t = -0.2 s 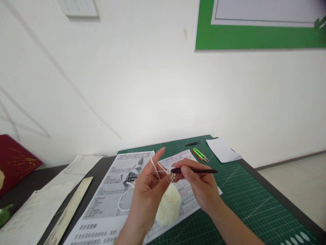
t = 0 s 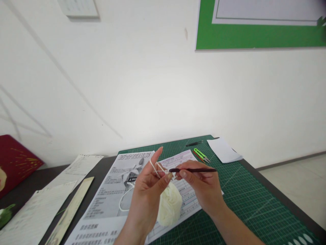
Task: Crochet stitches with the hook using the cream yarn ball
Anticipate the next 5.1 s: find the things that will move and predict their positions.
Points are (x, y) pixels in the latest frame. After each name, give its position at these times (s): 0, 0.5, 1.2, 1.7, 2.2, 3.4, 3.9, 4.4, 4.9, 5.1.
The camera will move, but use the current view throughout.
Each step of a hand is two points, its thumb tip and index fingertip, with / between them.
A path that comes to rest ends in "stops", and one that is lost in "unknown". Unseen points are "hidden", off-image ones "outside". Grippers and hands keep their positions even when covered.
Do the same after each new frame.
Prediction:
dark-handled crochet hook: (191, 170) (187, 192) (190, 188) (192, 173) (195, 170) (196, 173) (196, 169) (195, 166) (193, 183) (187, 195)
cream yarn strand with crochet stitches: (171, 174) (166, 175) (167, 176) (163, 174) (162, 174) (163, 177) (168, 177) (171, 178) (170, 175) (167, 177)
left hand: (169, 173)/(159, 151) (165, 173)/(153, 148) (165, 172)/(156, 148) (165, 173)/(153, 146) (163, 175)/(153, 147) (166, 177)/(152, 146) (172, 178)/(152, 150) (175, 179)/(157, 147) (168, 172)/(149, 150) (168, 175)/(154, 150)
right hand: (180, 173)/(181, 169) (180, 192)/(174, 186) (181, 189)/(174, 181) (188, 174)/(186, 168) (191, 170)/(189, 167) (192, 176)/(192, 171) (191, 165)/(189, 167) (191, 162)/(190, 169) (184, 184)/(180, 175) (182, 197)/(174, 187)

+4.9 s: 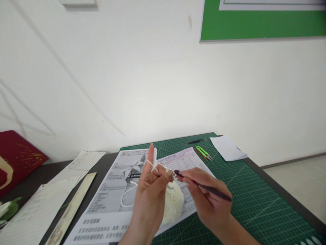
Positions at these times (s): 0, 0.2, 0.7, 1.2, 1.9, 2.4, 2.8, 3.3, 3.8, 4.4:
dark-handled crochet hook: (196, 183) (190, 195) (192, 179) (191, 179) (196, 170) (197, 169) (197, 169) (196, 167) (198, 166) (199, 164)
cream yarn strand with crochet stitches: (171, 174) (169, 176) (171, 173) (168, 175) (163, 173) (163, 174) (163, 174) (165, 174) stops
left hand: (170, 171)/(150, 147) (169, 173)/(155, 147) (173, 169)/(150, 148) (167, 176)/(159, 146) (165, 173)/(152, 144) (165, 175)/(153, 144) (166, 173)/(151, 144) (167, 174)/(150, 146) (167, 174)/(152, 149) (168, 175)/(155, 149)
right hand: (186, 183)/(182, 175) (184, 196)/(176, 187) (185, 177)/(180, 170) (184, 181)/(183, 176) (195, 170)/(192, 165) (195, 171)/(194, 165) (196, 171)/(194, 165) (196, 169)/(193, 164) (197, 168)/(195, 162) (196, 164)/(194, 161)

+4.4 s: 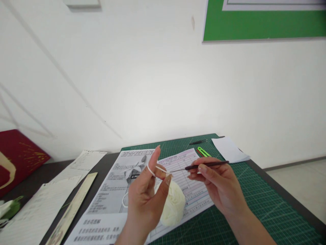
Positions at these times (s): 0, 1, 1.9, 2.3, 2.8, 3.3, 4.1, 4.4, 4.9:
dark-handled crochet hook: (202, 165) (205, 169) (205, 169) (206, 168) (207, 167) (196, 166) (194, 169) (197, 166) (200, 164)
left hand: (169, 177)/(157, 150) (169, 184)/(168, 150) (172, 181)/(164, 148) (175, 181)/(164, 149) (175, 182)/(167, 150) (178, 178)/(169, 151) (177, 178)/(179, 160) (176, 177)/(169, 155) (177, 180)/(177, 166)
right hand: (199, 166)/(196, 162) (202, 173)/(200, 167) (202, 170)/(200, 166) (203, 169)/(201, 165) (204, 167)/(202, 164) (197, 162)/(194, 165) (193, 163)/(188, 167) (197, 161)/(192, 164) (202, 159)/(197, 163)

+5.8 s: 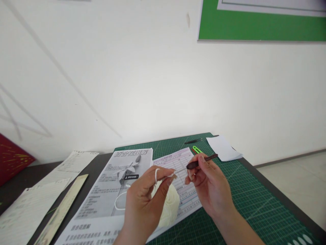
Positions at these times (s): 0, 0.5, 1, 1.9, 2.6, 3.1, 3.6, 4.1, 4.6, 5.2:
dark-handled crochet hook: (198, 163) (198, 163) (205, 166) (199, 164) (197, 166) (197, 164) (207, 166) (214, 173) (216, 171) (211, 173)
left hand: (172, 180)/(177, 175) (173, 178)/(173, 177) (171, 178)/(173, 175) (176, 176)/(176, 178) (174, 175)/(171, 185) (174, 176)/(173, 183) (171, 178)/(175, 183) (173, 177)/(175, 182) (173, 175)/(172, 182) (173, 178)/(171, 179)
right hand: (200, 156)/(195, 162) (199, 156)/(195, 161) (206, 160)/(200, 164) (199, 158)/(195, 163) (196, 160)/(192, 164) (199, 157)/(194, 163) (207, 161)/(199, 167) (208, 171)/(199, 173) (213, 166)/(203, 169) (210, 169)/(201, 171)

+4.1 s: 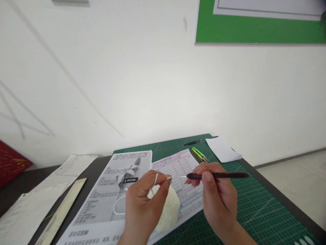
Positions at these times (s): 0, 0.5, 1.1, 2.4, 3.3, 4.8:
dark-handled crochet hook: (212, 176) (214, 174) (210, 176) (195, 172) (187, 172) (207, 166)
cream yarn strand with crochet stitches: (169, 178) (168, 178) (168, 180) (174, 180) (170, 178) (192, 182)
left hand: (172, 181)/(174, 185) (171, 178)/(171, 186) (172, 181)/(170, 183) (177, 182)/(174, 185) (177, 182)/(173, 160) (116, 169)/(116, 161)
right hand: (207, 174)/(197, 176) (211, 169)/(202, 171) (209, 172)/(200, 174) (184, 177)/(187, 172) (172, 180)/(175, 172) (192, 180)/(194, 169)

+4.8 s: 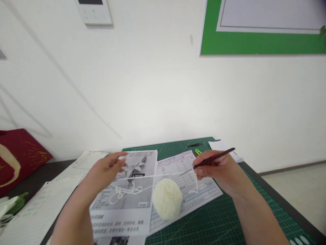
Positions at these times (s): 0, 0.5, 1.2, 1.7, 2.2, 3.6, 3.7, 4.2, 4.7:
dark-handled crochet hook: (208, 161) (199, 157) (199, 158) (196, 161) (197, 169) (198, 170) (197, 172) (196, 179) (192, 171)
cream yarn strand with crochet stitches: (195, 175) (184, 172) (181, 168) (176, 164) (177, 169) (176, 171) (175, 172) (173, 175) (170, 173)
left hand: (130, 161)/(129, 155) (165, 143)/(177, 148) (164, 150)/(166, 161) (170, 159)/(172, 143) (177, 164)/(172, 142) (174, 170)/(171, 143) (174, 170)/(174, 145) (173, 174)/(171, 145) (170, 175)/(170, 147)
right hand: (195, 171)/(197, 163) (184, 172)/(184, 164) (182, 166)/(184, 160) (179, 165)/(182, 160) (177, 168)/(177, 166) (179, 174)/(178, 169) (179, 175)/(179, 170) (175, 178)/(174, 173) (179, 173)/(179, 171)

